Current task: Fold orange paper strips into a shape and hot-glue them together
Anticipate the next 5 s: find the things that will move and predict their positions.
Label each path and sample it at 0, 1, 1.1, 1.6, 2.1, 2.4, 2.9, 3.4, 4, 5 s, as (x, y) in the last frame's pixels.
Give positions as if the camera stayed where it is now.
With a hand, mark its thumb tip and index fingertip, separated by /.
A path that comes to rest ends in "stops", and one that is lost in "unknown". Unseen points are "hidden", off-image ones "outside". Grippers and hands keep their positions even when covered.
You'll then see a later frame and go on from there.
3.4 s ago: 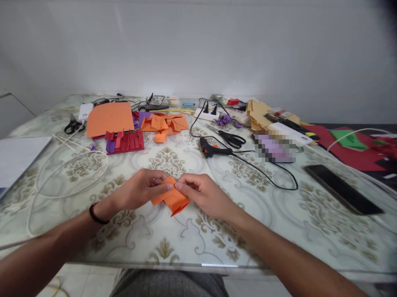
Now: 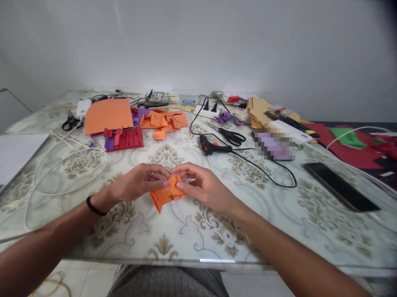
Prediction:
folded orange paper piece: (168, 193) (172, 193) (172, 193) (172, 186) (170, 190) (170, 193) (169, 197) (169, 200) (168, 179) (169, 193)
left hand: (170, 184)/(170, 182) (168, 183)/(174, 187) (168, 184)/(175, 188) (174, 186)/(171, 183) (173, 184)/(166, 192) (175, 185)/(165, 195) (174, 184)/(157, 197) (174, 185)/(156, 196) (168, 171)/(160, 181) (173, 191)/(161, 200)
right hand: (176, 184)/(170, 175) (182, 178)/(179, 179) (181, 178)/(178, 180) (173, 181)/(174, 180) (177, 178)/(174, 179) (176, 181)/(175, 182) (174, 181)/(174, 185) (174, 182)/(174, 188) (179, 176)/(180, 180) (177, 181)/(183, 196)

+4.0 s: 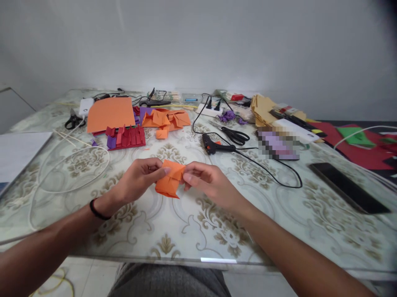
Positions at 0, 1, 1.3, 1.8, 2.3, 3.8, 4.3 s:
folded orange paper piece: (170, 178) (171, 193) (169, 188) (171, 207) (169, 183) (171, 171) (171, 171)
left hand: (170, 170)/(162, 180) (175, 191)/(163, 199) (175, 182)/(159, 192) (176, 198)/(155, 200) (176, 182)/(171, 189) (173, 171)/(172, 173) (169, 166)/(171, 169)
right hand: (181, 175)/(182, 180) (179, 181)/(185, 195) (180, 177)/(181, 181) (173, 187)/(175, 195) (175, 180)/(183, 191) (177, 177)/(176, 164) (184, 184)/(175, 161)

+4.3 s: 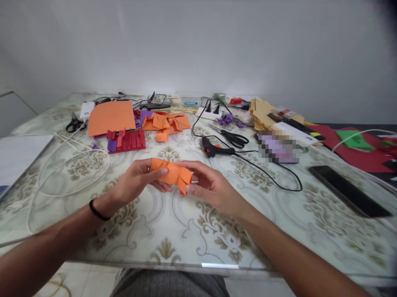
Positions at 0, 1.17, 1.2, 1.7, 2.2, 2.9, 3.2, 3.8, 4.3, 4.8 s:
folded orange paper piece: (171, 174) (167, 178) (167, 178) (170, 186) (172, 188) (174, 188) (175, 184) (176, 185) (176, 186) (176, 191)
left hand: (169, 169)/(171, 173) (167, 170)/(164, 170) (166, 170)/(165, 164) (168, 177)/(169, 176) (174, 186)/(172, 180) (171, 183)/(172, 181) (169, 182)/(171, 181) (172, 186)/(175, 182) (166, 181)/(173, 180) (168, 185)/(176, 186)
right hand: (184, 188)/(176, 165) (183, 186)/(177, 180) (183, 186)/(176, 180) (178, 187)/(176, 185) (179, 184)/(178, 186) (179, 183)/(177, 183) (178, 184)/(178, 181) (177, 186)/(180, 181) (181, 184)/(178, 182) (179, 185)/(179, 187)

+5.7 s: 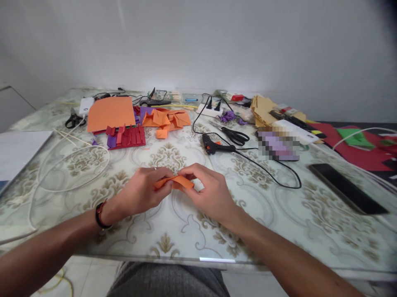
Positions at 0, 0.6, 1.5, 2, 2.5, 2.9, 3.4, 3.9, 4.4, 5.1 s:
folded orange paper piece: (174, 182) (171, 181) (174, 180) (171, 180) (172, 179) (171, 174) (172, 178) (172, 179) (175, 181) (175, 184)
left hand: (169, 181)/(173, 183) (169, 176)/(165, 186) (169, 175)/(166, 184) (172, 175)/(170, 183) (177, 188)/(175, 183) (173, 183)/(173, 174) unknown
right hand: (181, 180)/(179, 179) (180, 178)/(180, 172) (181, 184)/(175, 180) (180, 183)/(176, 186) (182, 182)/(174, 183) (177, 183)/(173, 183) (180, 179)/(183, 162) (184, 180)/(178, 177) (177, 177)/(179, 171) (174, 182)/(176, 172)

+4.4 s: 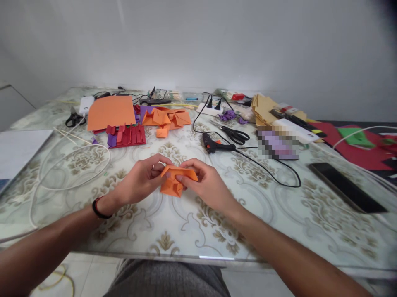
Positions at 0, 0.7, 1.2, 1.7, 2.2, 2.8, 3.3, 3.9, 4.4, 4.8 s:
folded orange paper piece: (175, 179) (175, 183) (177, 177) (176, 176) (174, 180) (173, 182) (176, 188) (174, 182) (172, 187) (172, 190)
left hand: (172, 173)/(173, 168) (173, 180)/(173, 168) (170, 174)/(170, 169) (165, 170)/(170, 173) (174, 178)/(173, 177) (171, 171)/(169, 180) (174, 177)/(173, 184) (173, 180)/(170, 183) (173, 186)/(163, 192) (176, 189)/(170, 197)
right hand: (177, 176)/(179, 170) (174, 180)/(176, 170) (185, 174)/(186, 170) (192, 173)/(183, 170) (178, 175)/(179, 167) (179, 174)/(179, 176) (178, 177)/(178, 181) (178, 176)/(177, 177) (175, 181)/(177, 188) (176, 178)/(177, 183)

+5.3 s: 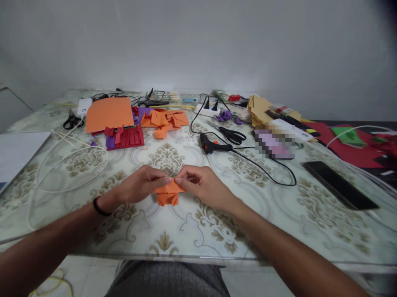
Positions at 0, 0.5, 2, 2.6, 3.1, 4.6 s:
folded orange paper piece: (169, 191) (167, 182) (171, 175) (169, 184) (173, 193) (176, 188)
left hand: (172, 178)/(152, 185) (168, 171)/(152, 182) (172, 179)/(165, 180) (175, 185)/(169, 194) (173, 178)/(162, 192) (173, 177)/(172, 180)
right hand: (175, 180)/(177, 186) (186, 171)/(189, 176) (174, 184)/(175, 185) (174, 182)/(180, 188) (174, 180)/(183, 186) (173, 181)/(174, 178)

